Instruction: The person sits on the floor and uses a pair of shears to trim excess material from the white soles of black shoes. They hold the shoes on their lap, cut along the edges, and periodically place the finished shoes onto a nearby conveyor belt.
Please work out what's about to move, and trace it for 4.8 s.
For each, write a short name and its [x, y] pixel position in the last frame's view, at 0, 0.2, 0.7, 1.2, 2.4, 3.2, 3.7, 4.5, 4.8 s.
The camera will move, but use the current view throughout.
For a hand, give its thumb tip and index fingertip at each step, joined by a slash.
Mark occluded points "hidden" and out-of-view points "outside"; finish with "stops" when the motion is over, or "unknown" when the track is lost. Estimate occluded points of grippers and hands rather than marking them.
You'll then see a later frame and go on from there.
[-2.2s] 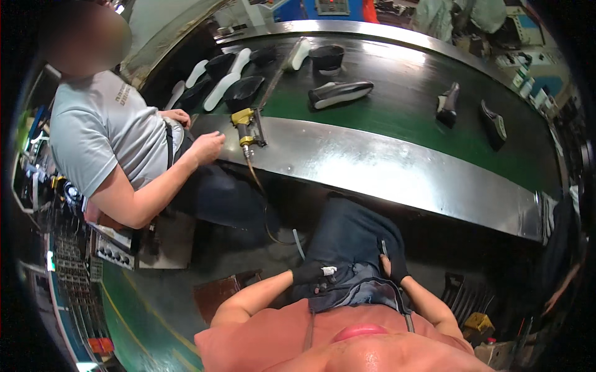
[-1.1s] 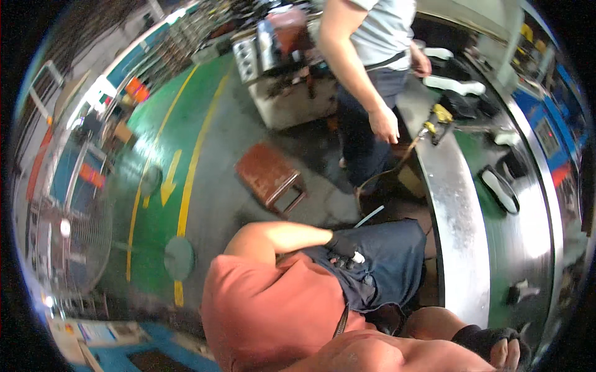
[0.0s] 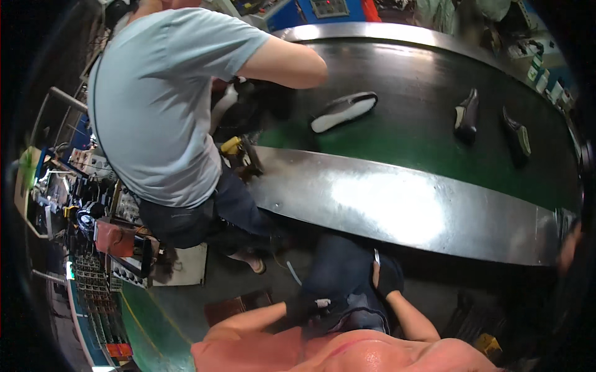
metal lasting pliers (shears): [376, 258] [381, 256] [382, 260] [389, 252] [348, 308] [344, 346] [353, 337] [374, 276] [378, 282]
black shoe with white sole: [344, 112] [344, 112] [347, 112] [344, 137] [343, 294] [327, 323] [345, 309] [367, 277] [365, 282]
left hand: [328, 302]/[327, 306] [338, 295]/[338, 297] [337, 127]/[319, 110] [329, 154]/[331, 151] [329, 268]/[353, 276] [305, 314]/[337, 307] [338, 281]/[352, 283] [362, 290]/[354, 267] [364, 272]/[360, 258]
right hand: [377, 264]/[378, 263] [381, 260]/[383, 267] [381, 261]/[382, 269] [388, 258]/[388, 255] [356, 317]/[334, 316] [345, 350]/[351, 340] [355, 339]/[360, 326] [378, 284]/[390, 287] [386, 288]/[393, 292]

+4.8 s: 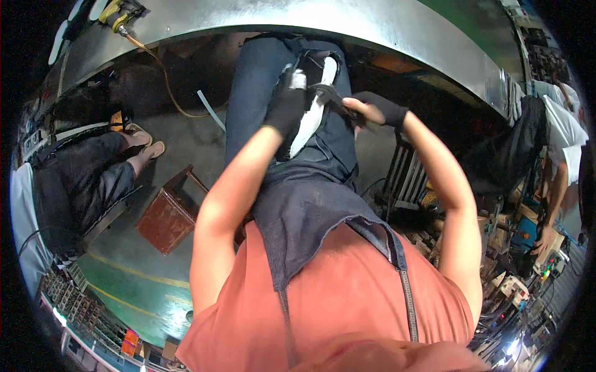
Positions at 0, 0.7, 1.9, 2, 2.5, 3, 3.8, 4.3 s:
metal lasting pliers (shears): [331, 98] [330, 124] [346, 122] [378, 131] [348, 119] [331, 117] [303, 103] [352, 101]
black shoe with white sole: [310, 104] [310, 110] [319, 106] [282, 118] [307, 95] [310, 86] [302, 91] [288, 99]
left hand: [308, 86]/[297, 73] [289, 138]/[285, 127] [298, 141]/[279, 108] [269, 129]/[252, 93] [304, 114]/[287, 88] [306, 106]/[285, 86] [312, 97]/[299, 78] [300, 98]/[296, 81]
right hand: [345, 102]/[351, 110] [340, 137]/[337, 150] [354, 137]/[342, 148] [379, 147]/[363, 158] [362, 136]/[364, 142] [345, 125]/[360, 125] [334, 112]/[339, 111] [351, 120]/[335, 142]

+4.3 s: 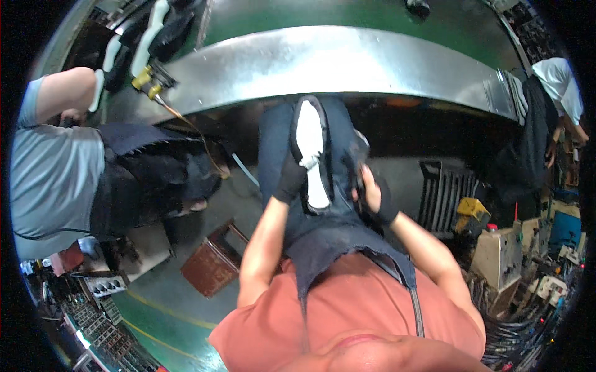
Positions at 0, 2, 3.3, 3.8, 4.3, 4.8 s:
metal lasting pliers (shears): [359, 149] [335, 138] [310, 148] [317, 221] [325, 231] [318, 132]
black shoe with white sole: [311, 153] [392, 9] stops
black shoe with white sole: hidden [260, 1] [301, 145] [297, 183] [308, 183] [301, 147]
left hand: [314, 155]/[310, 140] [262, 12]/[255, 4] [287, 102]/[311, 113] [280, 161]/[301, 155] [305, 157]/[317, 162] [275, 125]/[296, 129]
right hand: [361, 167]/[352, 189] [341, 138]/[338, 162] [319, 158]/[306, 174] [321, 225]/[321, 210] [327, 237]/[330, 222] [327, 162]/[325, 179]

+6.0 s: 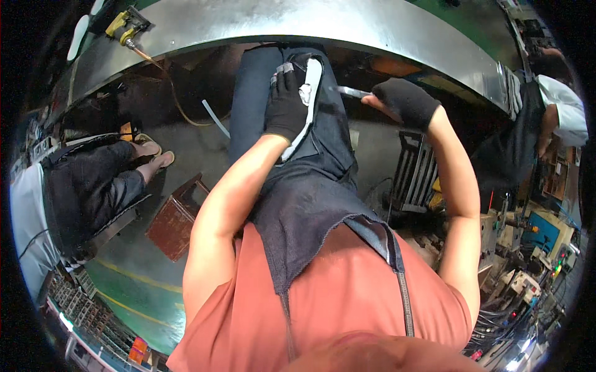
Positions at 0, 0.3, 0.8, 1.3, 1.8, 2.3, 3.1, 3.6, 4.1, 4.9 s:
metal lasting pliers (shears): [352, 92] [316, 124] [332, 111] [349, 129] [349, 122] [308, 124] [314, 124] [322, 87] [342, 130] hidden
black shoe with white sole: [302, 104] [308, 109] [315, 102] [289, 124] [306, 105] [308, 102] [297, 98] [307, 98] [287, 102] outside
left hand: [310, 94]/[293, 69] [297, 140]/[283, 118] [311, 135]/[286, 119] [269, 145]/[256, 106] [293, 104]/[283, 91] [309, 139]/[282, 110] [291, 84]/[293, 87] [319, 105]/[308, 78] [281, 90]/[288, 85] [283, 116]/[289, 98]
right hand: [359, 101]/[375, 105] [327, 133]/[327, 135] [340, 136]/[346, 144] [356, 144]/[352, 151] [359, 138]/[360, 148] [321, 134]/[339, 133] [328, 133]/[333, 133] [338, 104]/[340, 107] [347, 139]/[331, 157] [329, 89]/[323, 103]

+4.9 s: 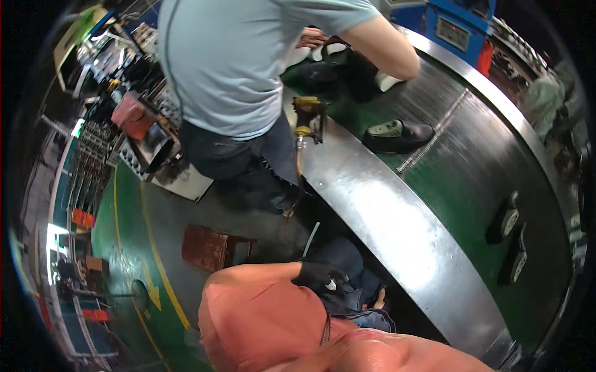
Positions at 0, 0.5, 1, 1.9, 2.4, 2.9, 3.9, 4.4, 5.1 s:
metal lasting pliers (shears): hidden hidden hidden hidden hidden [372, 313] [326, 304] [295, 337] [283, 336]
black shoe with white sole: [399, 137] [399, 137] [399, 137] [402, 124] [373, 158] [297, 299] [330, 300] [312, 309] [311, 306]
left hand: [333, 290]/[348, 282] [312, 301]/[330, 294] [312, 297]/[327, 289] [396, 136]/[390, 120] [376, 173]/[379, 170] [324, 298]/[336, 287] [339, 285]/[351, 288] [318, 289]/[328, 303] [310, 311]/[318, 299]
right hand: [380, 288]/[368, 291] [369, 288]/[358, 291] [364, 299]/[352, 301] [375, 287]/[365, 294] [385, 289]/[374, 289] [359, 330]/[356, 323] [315, 313]/[317, 309] [293, 340]/[304, 334] [286, 339]/[298, 334]

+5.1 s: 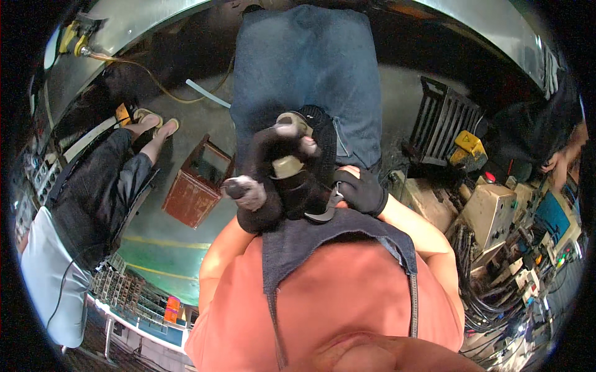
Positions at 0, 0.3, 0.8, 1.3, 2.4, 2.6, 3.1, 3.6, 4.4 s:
metal lasting pliers (shears): [327, 208] [355, 202] [340, 61] [351, 99] [336, 136] [371, 118] [364, 115] [334, 111] [318, 120]
black shoe with white sole: [300, 167] [325, 154] [315, 91] [331, 91] [336, 81] [310, 115] [325, 89] [320, 76] [326, 75]
left hand: [312, 163]/[300, 137] [291, 107]/[311, 95] [313, 87]/[296, 61] [321, 76]/[301, 55] [330, 127]/[311, 100] [289, 154]/[265, 110] [310, 101]/[297, 75] [314, 103]/[294, 78] [329, 86]/[317, 63]
right hand: [333, 207]/[337, 188] [347, 192]/[347, 175] [355, 71]/[338, 94] [371, 102]/[382, 130] [347, 143]/[358, 140] [378, 141]/[379, 138] [377, 138]/[373, 139] [353, 119]/[368, 113] [357, 136]/[368, 125]

